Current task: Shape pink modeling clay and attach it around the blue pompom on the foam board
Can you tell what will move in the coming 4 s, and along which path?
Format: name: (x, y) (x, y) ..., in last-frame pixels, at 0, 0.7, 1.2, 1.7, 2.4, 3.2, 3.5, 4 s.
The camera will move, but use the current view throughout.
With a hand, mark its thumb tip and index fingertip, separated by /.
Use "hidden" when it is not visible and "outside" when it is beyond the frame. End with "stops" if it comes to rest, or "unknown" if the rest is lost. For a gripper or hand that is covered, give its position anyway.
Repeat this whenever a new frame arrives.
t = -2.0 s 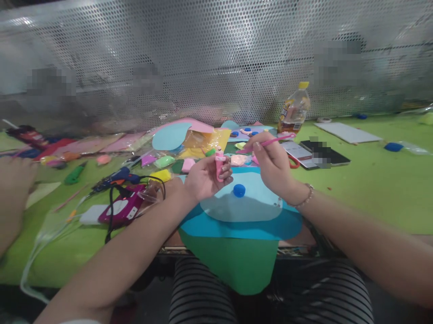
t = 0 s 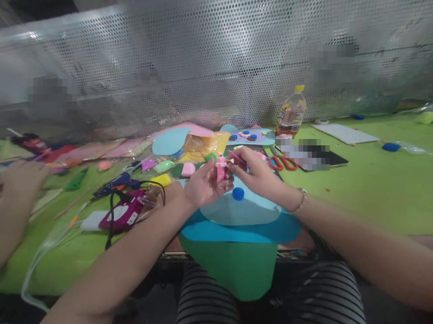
left hand: (216, 156)/(228, 167) (224, 162)/(225, 173) (230, 173)/(219, 174) (231, 176)/(225, 170) (229, 170)/(221, 163) (224, 167)/(220, 151) (226, 168)/(221, 151) (228, 169)/(221, 155)
right hand: (230, 166)/(230, 164) (233, 159)/(236, 164) (244, 175)/(237, 175) (239, 175)/(235, 177) (227, 176)/(234, 180) (230, 173)/(228, 175) (230, 173)/(222, 173) (227, 177)/(227, 178)

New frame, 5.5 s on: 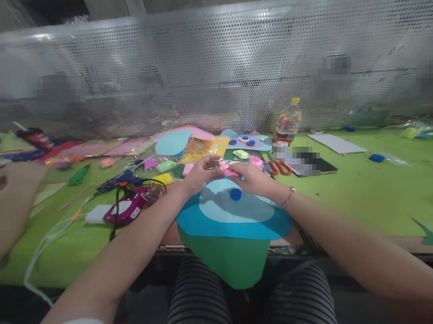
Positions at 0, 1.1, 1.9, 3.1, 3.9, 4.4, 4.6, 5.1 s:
pink clay snail body: (227, 170) (226, 169) (222, 173) (221, 169) (219, 170) (219, 166) (220, 167) (225, 169)
left hand: (222, 171)/(221, 159) (225, 172)/(224, 167) (219, 174)/(221, 168) (219, 170)/(222, 169) (220, 171)/(227, 168) (224, 173)/(226, 172) stops
right hand: (229, 177)/(233, 180) (228, 178)/(226, 175) (226, 184)/(225, 181) (226, 177)/(222, 180) (223, 177)/(224, 185) (225, 171)/(220, 172) (226, 172)/(225, 179) (228, 164)/(227, 176)

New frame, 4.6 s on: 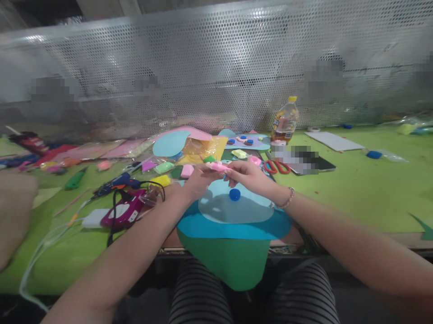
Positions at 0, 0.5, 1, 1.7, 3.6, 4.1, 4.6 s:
pink clay snail body: (219, 167) (224, 169) (220, 166) (223, 169) (221, 167) (227, 173) (229, 174)

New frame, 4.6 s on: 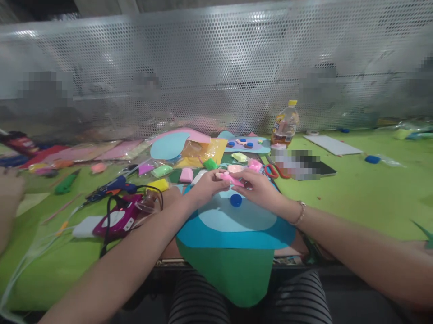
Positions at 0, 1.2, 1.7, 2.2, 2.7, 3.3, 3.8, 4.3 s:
pink clay snail body: (231, 179) (231, 196) (232, 205) stops
left hand: (234, 183)/(231, 176) (230, 185)/(229, 186) (232, 196)/(228, 196) (228, 197)/(230, 197) (229, 209)/(231, 197) (234, 209)/(232, 201) stops
right hand: (235, 187)/(230, 180) (236, 202)/(234, 200) (238, 209)/(239, 211) (241, 213)/(242, 213) (239, 210)/(245, 210) (245, 207)/(248, 208) (241, 209)/(251, 207) (243, 210)/(247, 202)

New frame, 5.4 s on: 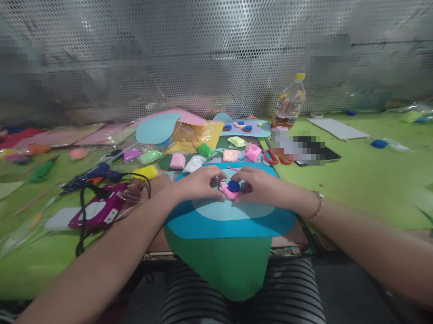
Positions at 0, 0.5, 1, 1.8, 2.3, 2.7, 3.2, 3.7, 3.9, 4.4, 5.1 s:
bag of bright pink clay: (253, 152) (253, 152) (253, 152) (253, 152) (253, 152) (253, 152) (253, 152) (253, 152) (253, 152) (251, 155) (227, 169)
left hand: (228, 201)/(227, 183) (226, 183)/(225, 185) (227, 187)/(226, 187) (227, 196)/(230, 182) (229, 198)/(231, 184) (232, 202)/(232, 183) (229, 198)/(232, 182) (230, 198)/(231, 183) (232, 199)/(233, 176) (229, 175)/(231, 166) (234, 172)/(231, 168)
right hand: (234, 203)/(232, 186) (235, 199)/(234, 188) (235, 198)/(234, 187) (235, 198)/(232, 186) (237, 197)/(231, 187) (232, 203)/(230, 185) (232, 201)/(229, 185) (229, 201)/(229, 186) (234, 186)/(232, 177) (247, 159)/(250, 147) (227, 182)/(226, 166)

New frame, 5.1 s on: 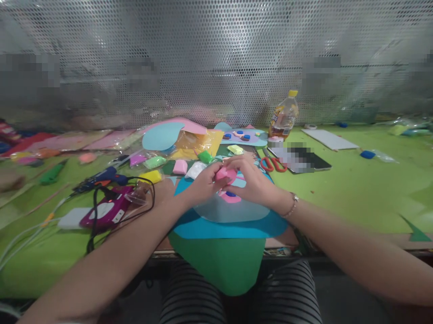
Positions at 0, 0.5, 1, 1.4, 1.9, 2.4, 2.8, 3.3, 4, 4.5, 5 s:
bag of bright pink clay: (226, 175) (223, 174) (224, 182) (208, 166) (205, 164) (206, 166) (207, 167) (207, 168) (209, 169) stops
left hand: (232, 178)/(229, 174) (221, 178)/(219, 178) (235, 191)/(232, 169) (218, 165)/(215, 170) (215, 164)/(209, 168) (216, 166)/(207, 172) (218, 167)/(209, 171) (218, 168)/(209, 172) (219, 170)/(211, 173) (219, 171)/(210, 174) (219, 174)/(210, 173)
right hand: (226, 187)/(225, 172) (234, 174)/(232, 172) (232, 179)/(231, 182) (241, 160)/(243, 166) (232, 179)/(233, 183) (233, 172)/(240, 187) (230, 185)/(233, 187) (231, 182)/(226, 182) (231, 176)/(240, 188) (229, 182)/(240, 194) (233, 173)/(234, 189)

